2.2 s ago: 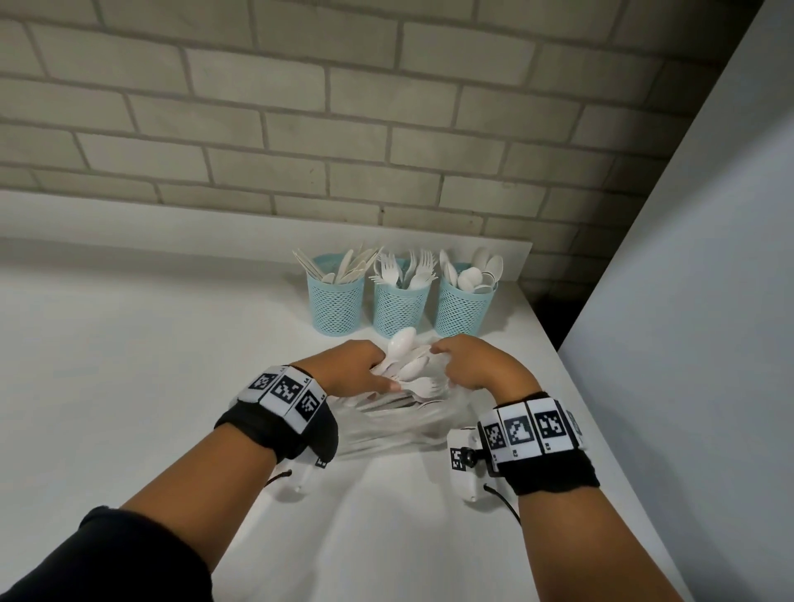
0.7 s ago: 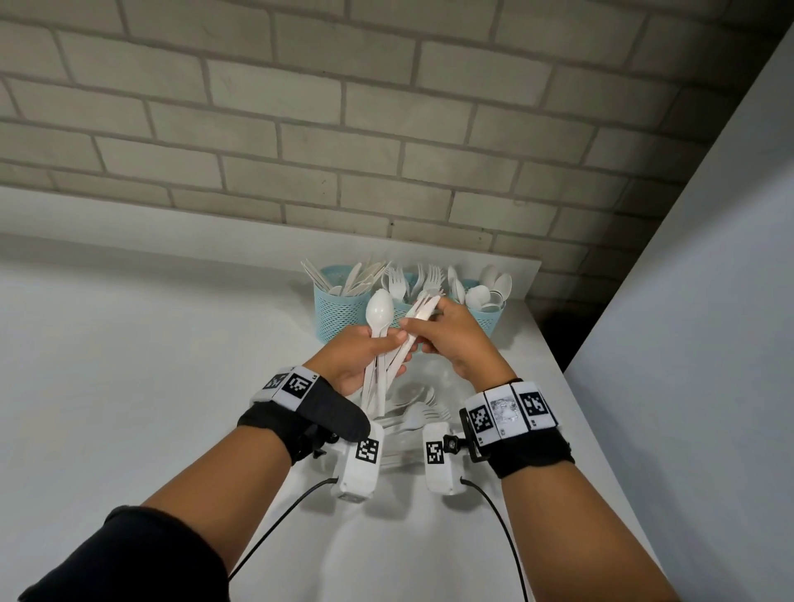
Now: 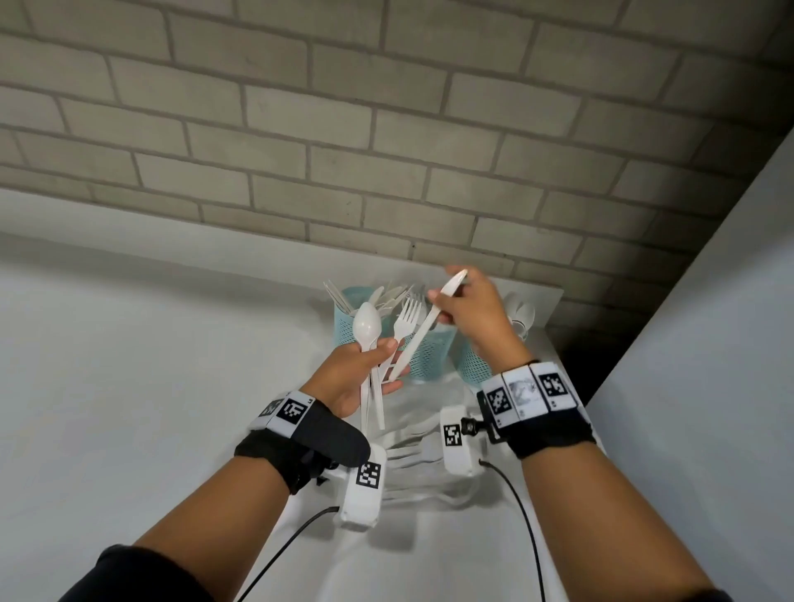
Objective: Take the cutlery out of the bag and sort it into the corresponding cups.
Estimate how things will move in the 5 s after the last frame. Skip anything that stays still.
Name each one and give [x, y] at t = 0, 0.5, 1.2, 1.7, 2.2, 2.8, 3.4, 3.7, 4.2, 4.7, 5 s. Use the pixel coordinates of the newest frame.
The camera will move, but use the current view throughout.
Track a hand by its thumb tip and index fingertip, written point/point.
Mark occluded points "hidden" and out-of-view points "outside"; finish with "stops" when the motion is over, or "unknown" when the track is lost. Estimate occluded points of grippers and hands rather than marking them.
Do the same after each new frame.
clear plastic bag: [419, 453] [419, 453] [419, 453] [419, 453] [419, 453] [419, 453] [437, 458] [434, 454] [428, 453] [425, 472] [424, 476]
white plastic spoons: [368, 354] [323, 346] [328, 338] [400, 324] [418, 330] [448, 339] [551, 276] [498, 323] hidden hidden hidden
white plastic knife: [428, 323] [396, 259] hidden hidden hidden hidden hidden hidden hidden hidden hidden
white plastic fork: [393, 344] [345, 341] [351, 326] [480, 249] [446, 323] hidden hidden hidden hidden hidden hidden
left hand: [396, 342]/[405, 343] [347, 324]/[356, 325] [349, 313]/[360, 313] [420, 304]/[438, 315] [431, 330]/[444, 328] [447, 353]/[445, 373] [428, 459]/[410, 405] [424, 469]/[410, 433] [418, 464]/[406, 428] [418, 461]/[394, 442] [417, 441]/[386, 441]
right hand: [430, 290]/[443, 268] [418, 218]/[424, 206] [369, 250]/[365, 249] [520, 206]/[508, 199] [448, 298]/[444, 288] [437, 329]/[446, 305] [583, 252]/[589, 238] [516, 312]/[503, 301] [445, 360]/[428, 363] [461, 414]/[442, 404] [470, 426]/[443, 410]

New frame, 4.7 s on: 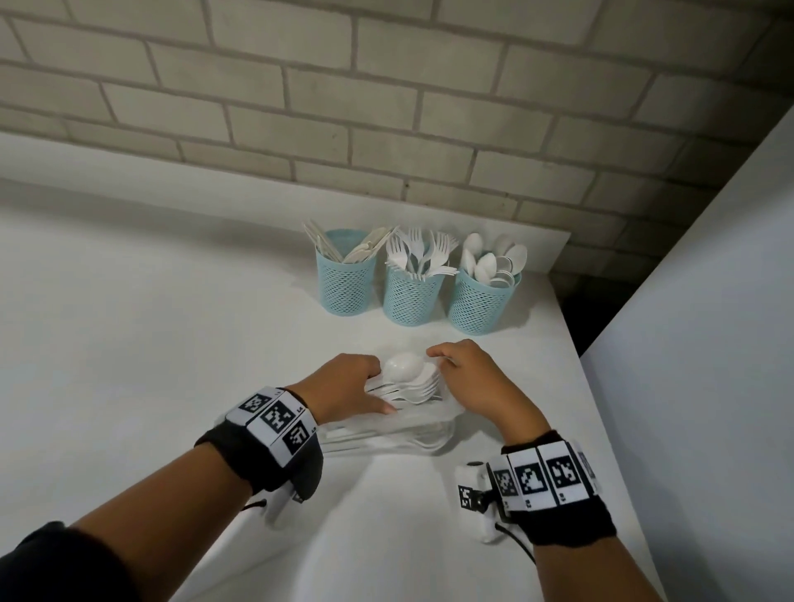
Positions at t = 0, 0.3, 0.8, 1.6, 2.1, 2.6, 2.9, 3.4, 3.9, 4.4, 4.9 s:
clear plastic bag: [395, 416] [394, 420] [411, 413] stops
white plastic spoon: hidden [399, 373] [408, 335] [401, 338] [519, 239] hidden hidden hidden hidden hidden hidden
white plastic fork: hidden hidden [385, 334] [389, 335] [401, 309] [402, 303] [419, 262] hidden hidden hidden hidden
white plastic spoons: [397, 369] [388, 368] [380, 339] [378, 332] [387, 311] [386, 300] [385, 284] [381, 288] [382, 283] [403, 279] [526, 213]
left hand: [395, 405]/[371, 386] [393, 386]/[359, 385] [393, 348]/[393, 361] [394, 314]/[403, 336] [398, 305]/[410, 304] [404, 297]/[411, 289] [403, 267]/[411, 268] [380, 268]/[404, 277] [398, 279]/[404, 278] [399, 294]/[408, 306] [409, 362]/[396, 366]
right hand: [442, 360]/[425, 350] [451, 372]/[425, 357] [433, 335]/[427, 286] [419, 306]/[423, 290] [557, 200]/[541, 203] [465, 211]/[469, 196] [437, 204]/[423, 201] [439, 234]/[431, 238] [419, 216]/[423, 198] [390, 278]/[393, 259] [563, 171]/[553, 162]

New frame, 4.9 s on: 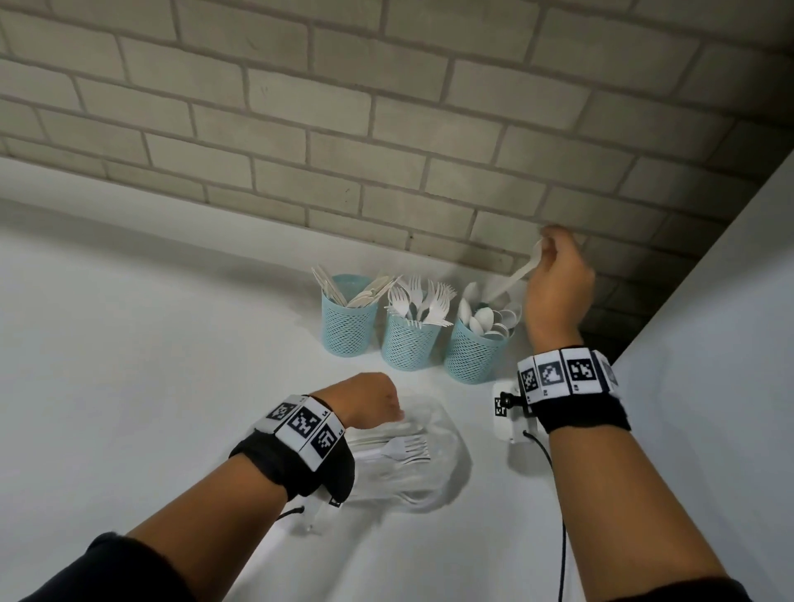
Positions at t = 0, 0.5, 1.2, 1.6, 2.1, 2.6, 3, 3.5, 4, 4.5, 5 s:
white plastic spoons: hidden hidden hidden hidden hidden [397, 411] [411, 382] [408, 390] [401, 387] [425, 392] [445, 340]
white plastic fork: hidden hidden hidden hidden hidden hidden [385, 386] [380, 393] [374, 393] [394, 384] [410, 379]
left hand: [403, 407]/[390, 411] [380, 471]/[381, 426] [382, 445]/[378, 426] [389, 428]/[370, 430] [387, 450]/[380, 439] [397, 445]/[360, 423] [400, 392]/[406, 409] [405, 376]/[420, 397] [409, 379]/[410, 397] [418, 381]/[425, 396] [439, 361]/[455, 383]
right hand: [551, 239]/[544, 230] [483, 286]/[478, 276] [427, 424]/[409, 410] [444, 419]/[422, 407] [442, 422]/[423, 406] [452, 423]/[431, 406] [448, 381]/[437, 369] [419, 370]/[434, 329] [410, 349]/[413, 330] [410, 353]/[427, 331] [448, 309]/[463, 288]

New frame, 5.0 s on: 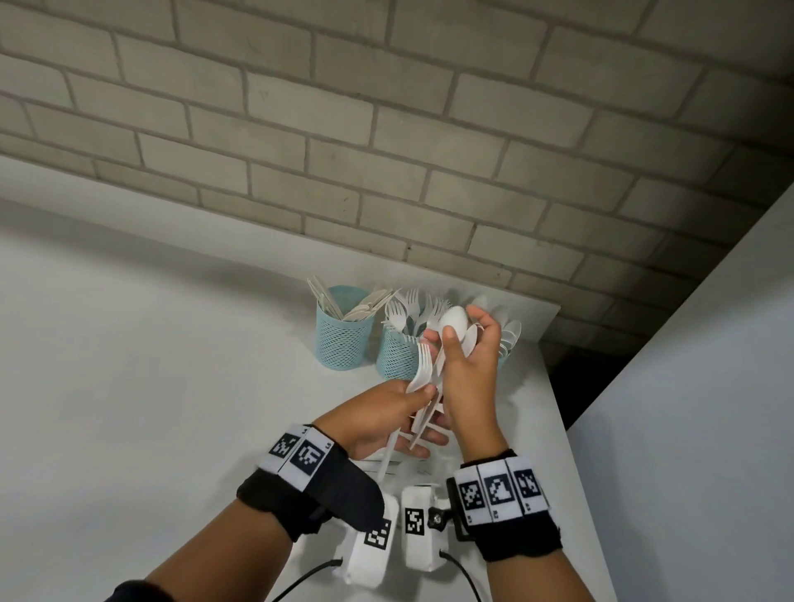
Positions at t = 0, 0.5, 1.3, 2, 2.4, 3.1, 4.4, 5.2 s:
clear plastic bag: [403, 482] [403, 482] [403, 482] [403, 482] [393, 485] [385, 485] [384, 488] [382, 493]
white plastic spoons: [444, 360] [470, 350] [488, 305] hidden hidden hidden hidden hidden
white plastic fork: [407, 400] [395, 387] [396, 363] [451, 323] [436, 313] [426, 323] hidden hidden
left hand: [437, 382]/[453, 405] [421, 363]/[435, 379] [401, 338]/[418, 342] [412, 350]/[415, 359] [392, 470]/[388, 439] [375, 468]/[371, 450] [384, 466]/[367, 445] [385, 462]/[374, 444]
right hand: [448, 328]/[463, 307] [506, 288]/[508, 296] [485, 287]/[481, 288] [481, 261]/[482, 257] [450, 271]/[452, 267] [421, 316]/[414, 304] [446, 453]/[417, 439] [449, 454]/[424, 439]

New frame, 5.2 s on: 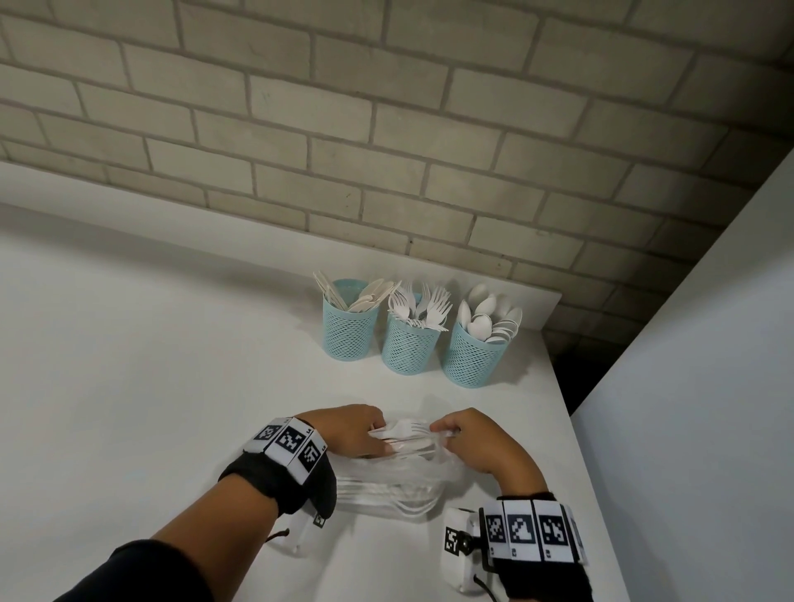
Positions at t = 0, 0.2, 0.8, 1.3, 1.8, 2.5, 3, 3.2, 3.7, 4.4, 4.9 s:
bunch of white plastic knives: [399, 436] [400, 434] [403, 375] [406, 380] [400, 383] [371, 358] [389, 230] [368, 268] hidden hidden hidden
white plastic fork: hidden hidden [386, 374] [372, 375] [365, 381] [348, 364] [317, 337] [316, 344] [325, 333] [454, 295] [425, 311]
left hand: [393, 445]/[382, 430] [387, 446]/[364, 438] [414, 377]/[419, 380] [404, 373]/[418, 383] [391, 359]/[410, 385] [376, 350]/[390, 363] [330, 310]/[350, 328] [321, 309]/[348, 329] [330, 312]/[351, 322] [397, 429]/[391, 430] [375, 468]/[384, 439]
right hand: [454, 437]/[430, 424] [458, 438]/[434, 425] [417, 345]/[412, 346] [407, 354]/[407, 347] [393, 356]/[395, 352] [369, 335]/[372, 331] [382, 214]/[388, 215] [357, 264]/[370, 250] [355, 255]/[351, 255] [491, 263]/[481, 254] [425, 302]/[426, 287]

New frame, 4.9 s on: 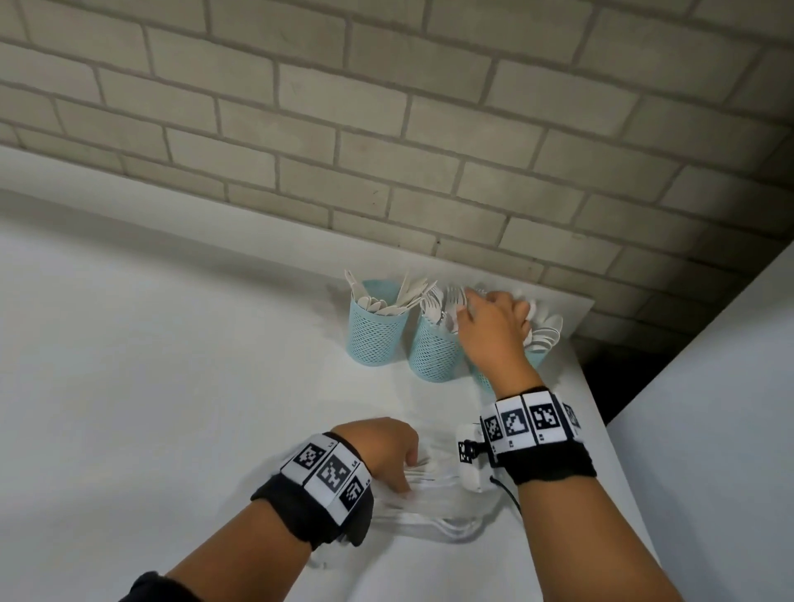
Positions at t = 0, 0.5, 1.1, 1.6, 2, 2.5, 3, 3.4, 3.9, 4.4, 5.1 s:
clear plastic bag: [424, 494] [424, 513] [425, 484] [424, 488] [424, 483] [431, 472] stops
white plastic spoon: hidden hidden hidden [442, 453] [440, 434] [450, 392] [584, 290] [520, 327] hidden hidden hidden
bunch of white plastic forks: hidden hidden [434, 443] [431, 440] [423, 426] [439, 378] [438, 365] [436, 359] [435, 354] [431, 368] [454, 375]
left hand: [412, 486]/[417, 452] [409, 509]/[408, 466] [414, 454]/[412, 436] [421, 452]/[395, 460] [414, 444]/[412, 449] [431, 382]/[439, 404] [427, 379]/[439, 387] [428, 373]/[446, 372] [435, 372]/[445, 365] [418, 374]/[436, 377] [437, 395]/[445, 418]
right hand: [463, 307]/[462, 291] [445, 467]/[426, 467] [462, 480]/[470, 421] [465, 474]/[473, 429] [457, 431]/[473, 396] [455, 380]/[468, 358] [648, 273]/[630, 261] [532, 313]/[526, 311] [439, 325]/[455, 303] [433, 350]/[441, 331] [459, 339]/[463, 330]

